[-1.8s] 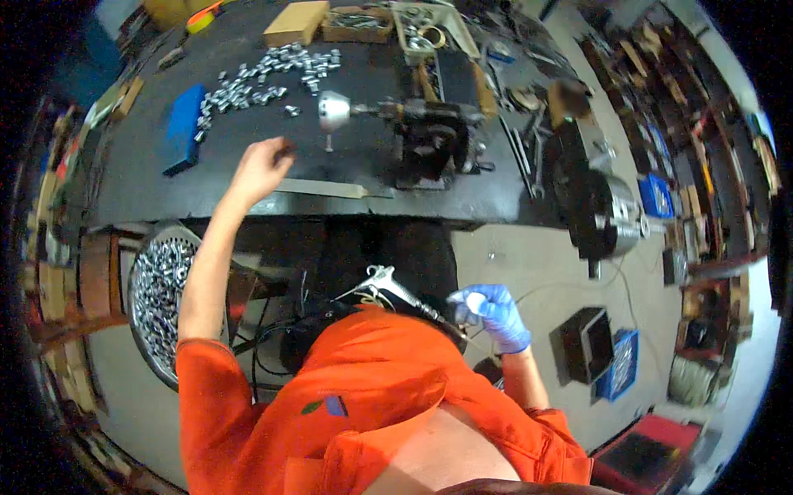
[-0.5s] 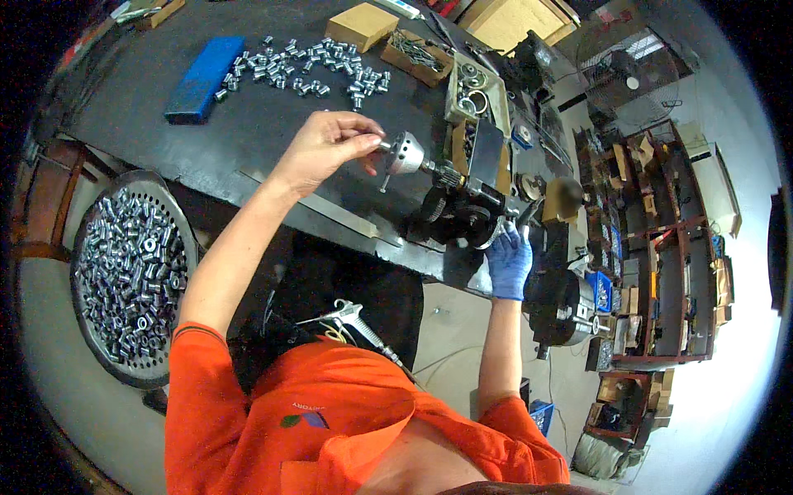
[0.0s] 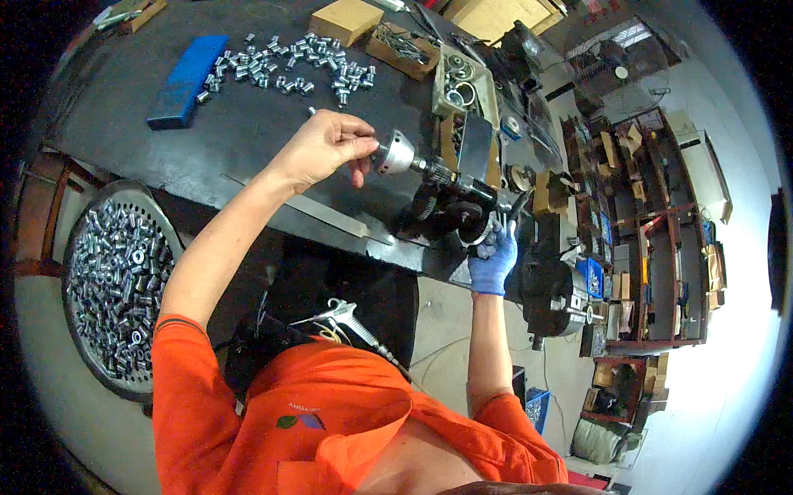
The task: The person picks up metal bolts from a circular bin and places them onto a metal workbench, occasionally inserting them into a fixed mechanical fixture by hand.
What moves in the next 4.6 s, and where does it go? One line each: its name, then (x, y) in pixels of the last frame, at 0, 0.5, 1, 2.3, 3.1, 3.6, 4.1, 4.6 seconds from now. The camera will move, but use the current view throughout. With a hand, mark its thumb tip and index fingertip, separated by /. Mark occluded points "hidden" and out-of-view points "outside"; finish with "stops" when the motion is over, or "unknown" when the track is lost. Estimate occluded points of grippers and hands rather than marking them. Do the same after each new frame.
left hand: (377, 143)/(378, 146) (375, 139)/(379, 141) (376, 142)/(379, 141) (374, 144)/(377, 143) (386, 131)/(370, 162) (367, 128)/(363, 155) (121, 232)/(117, 245) (318, 121)/(307, 109)
right hand: (510, 223)/(495, 215) (516, 223)/(497, 223) (517, 226)/(499, 226) (560, 221)/(534, 219) (511, 206)/(492, 195) (563, 231)/(539, 226) (512, 219)/(493, 221) (512, 227)/(495, 228)

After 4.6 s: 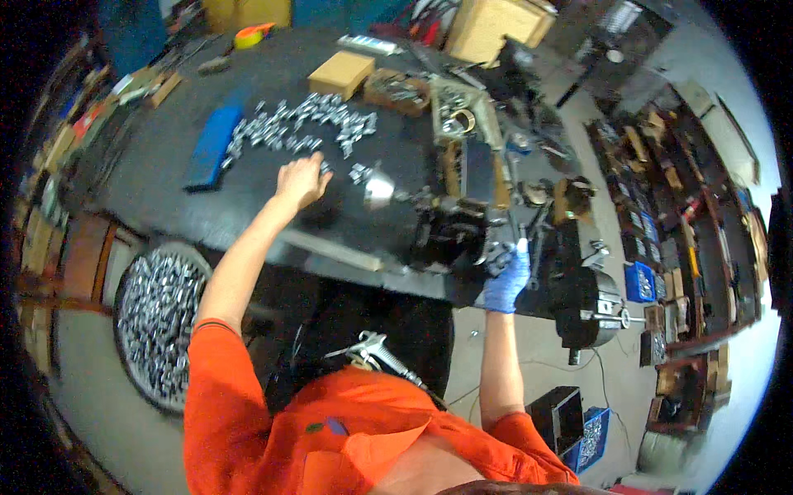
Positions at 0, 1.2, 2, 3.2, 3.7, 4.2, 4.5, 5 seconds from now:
metal crank handle: (503, 243) (513, 245) (506, 226) (513, 237) (503, 236) (510, 243) stops
short silver bolt: (325, 167) (363, 188) (365, 190) hidden hidden hidden hidden hidden
short silver bolt: (356, 177) (356, 177) (356, 177) (356, 177) (358, 177) (364, 191) stops
left hand: (326, 173)/(315, 164) (360, 192)/(368, 181) (365, 191)/(366, 183) (164, 280)/(158, 275) (353, 184)/(355, 169) (355, 191)/(360, 183) (360, 188)/(365, 179) (364, 191)/(369, 183)
right hand: (524, 242)/(507, 245) (548, 244)/(524, 247) (512, 211)/(497, 213) (569, 235)/(541, 230) (521, 233)/(504, 237) (528, 244)/(506, 246) (532, 246)/(510, 247) (564, 224)/(536, 229)

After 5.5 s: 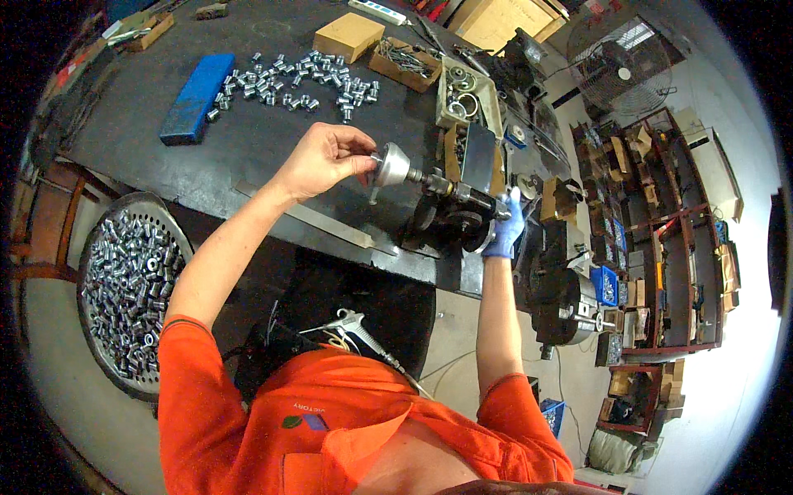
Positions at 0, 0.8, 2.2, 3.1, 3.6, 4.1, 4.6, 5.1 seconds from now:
metal crank handle: (504, 208) (514, 236) (525, 200) (506, 248) (497, 230) (496, 235) (499, 233) (507, 239)
short silver bolt: (375, 161) (374, 158) hidden (318, 161) hidden hidden hidden hidden
short silver bolt: hidden hidden hidden hidden hidden (289, 97) (370, 161) (371, 162)
left hand: (372, 163)/(376, 152) (374, 148)/(373, 160) (358, 141)/(358, 163) (306, 145)/(299, 172) (136, 233)/(125, 220) (287, 110)/(285, 104) (361, 158)/(367, 152) (366, 159)/(371, 152)
right hand: (520, 194)/(503, 197) (571, 219)/(547, 215) (557, 192)/(539, 196) (559, 238)/(541, 234) (514, 227)/(497, 232) (515, 231)/(494, 234) (516, 233)/(497, 235) (530, 244)/(508, 244)

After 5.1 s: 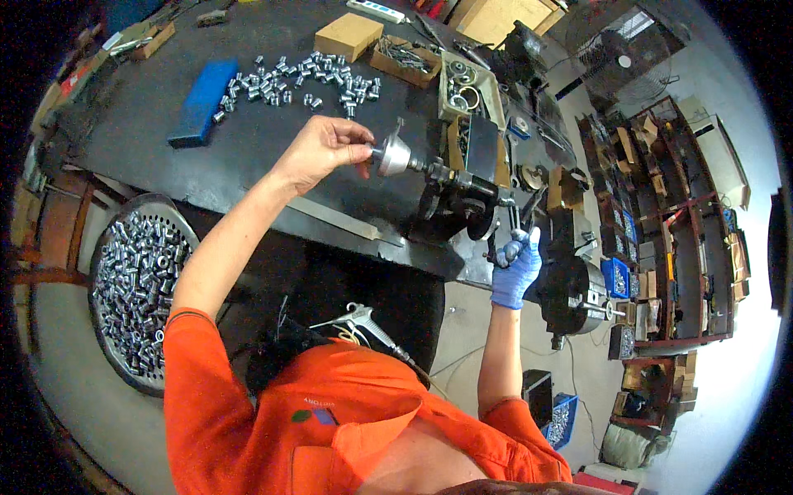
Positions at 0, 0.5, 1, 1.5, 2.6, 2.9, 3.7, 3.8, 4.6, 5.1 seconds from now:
metal crank handle: (514, 228) (518, 226) (509, 201) (506, 203) (515, 232) (505, 213) (510, 221) (513, 222) (508, 209) (522, 215)
short silver bolt: (358, 133) (358, 133) (358, 133) (358, 133) (358, 133) (360, 130) (377, 151) (378, 150) (380, 154) (374, 155)
left hand: (370, 151)/(375, 144) (376, 154)/(383, 142) (378, 152)/(381, 141) (377, 151)/(379, 147) (175, 218)/(171, 205) (349, 138)/(357, 128) (369, 151)/(376, 144) (370, 152)/(378, 144) (376, 157)/(382, 146) (374, 146)/(369, 166)
right hand: (538, 232)/(516, 233) (569, 215)/(543, 217) (522, 194)/(506, 200) (522, 197)/(506, 199) (557, 232)/(533, 230) (521, 209)/(506, 217) (524, 220)/(507, 222) (531, 225)/(511, 226) (514, 197)/(502, 203) (578, 202)/(551, 198)

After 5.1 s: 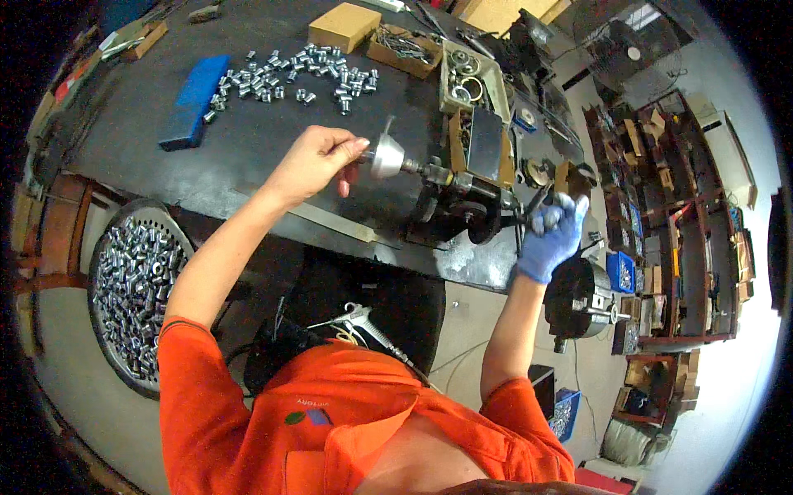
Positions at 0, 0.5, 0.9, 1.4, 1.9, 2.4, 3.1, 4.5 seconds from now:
metal crank handle: (527, 215) (519, 194) (519, 225) (511, 222) (507, 228) (513, 222) (518, 192) (525, 202)
short silver bolt: (368, 153) (287, 166) hidden hidden hidden hidden hidden hidden
short silver bolt: (369, 141) (369, 141) (369, 141) (370, 144) (370, 146) (371, 148) (372, 152) (193, 199)
left hand: (366, 145)/(362, 166) (277, 160)/(278, 174) (120, 260)/(110, 257) (364, 131)/(361, 121) (373, 159)/(372, 147) (364, 146)/(372, 141) (366, 157)/(368, 144) (187, 198)/(189, 208)
right hand: (585, 203)/(557, 198) (551, 165)/(540, 171) (542, 229)/(520, 229) (529, 222)/(506, 223) (526, 229)/(507, 228) (526, 226)/(511, 225) (550, 163)/(531, 168) (577, 182)/(555, 178)

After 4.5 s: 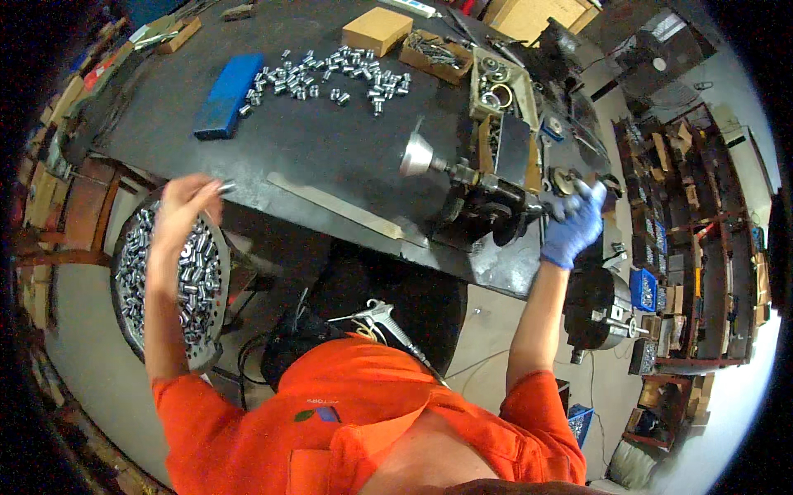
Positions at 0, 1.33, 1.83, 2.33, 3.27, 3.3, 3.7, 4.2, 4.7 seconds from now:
metal crank handle: (550, 209) (538, 230) (541, 231) (552, 217) (534, 206) (533, 212) (548, 230) (548, 239) (542, 196)
short silver bolt: hidden (387, 140) (401, 150) (398, 151) (403, 152) stops
left hand: (220, 185)/(221, 195) (374, 147)/(380, 135) (394, 154)/(400, 142) (397, 139)/(400, 145) (400, 144)/(401, 145) (400, 143)/(401, 145) (404, 140)/(401, 148) (407, 138)/(401, 158) (404, 132)/(393, 164)
right hand: (602, 191)/(580, 186) (553, 228)/(534, 227) (563, 237)/(539, 235) (610, 195)/(583, 190) (541, 191)/(529, 198) (545, 198)/(530, 204) (596, 221)/(572, 220) (608, 237)/(580, 227) (564, 168)/(548, 176)

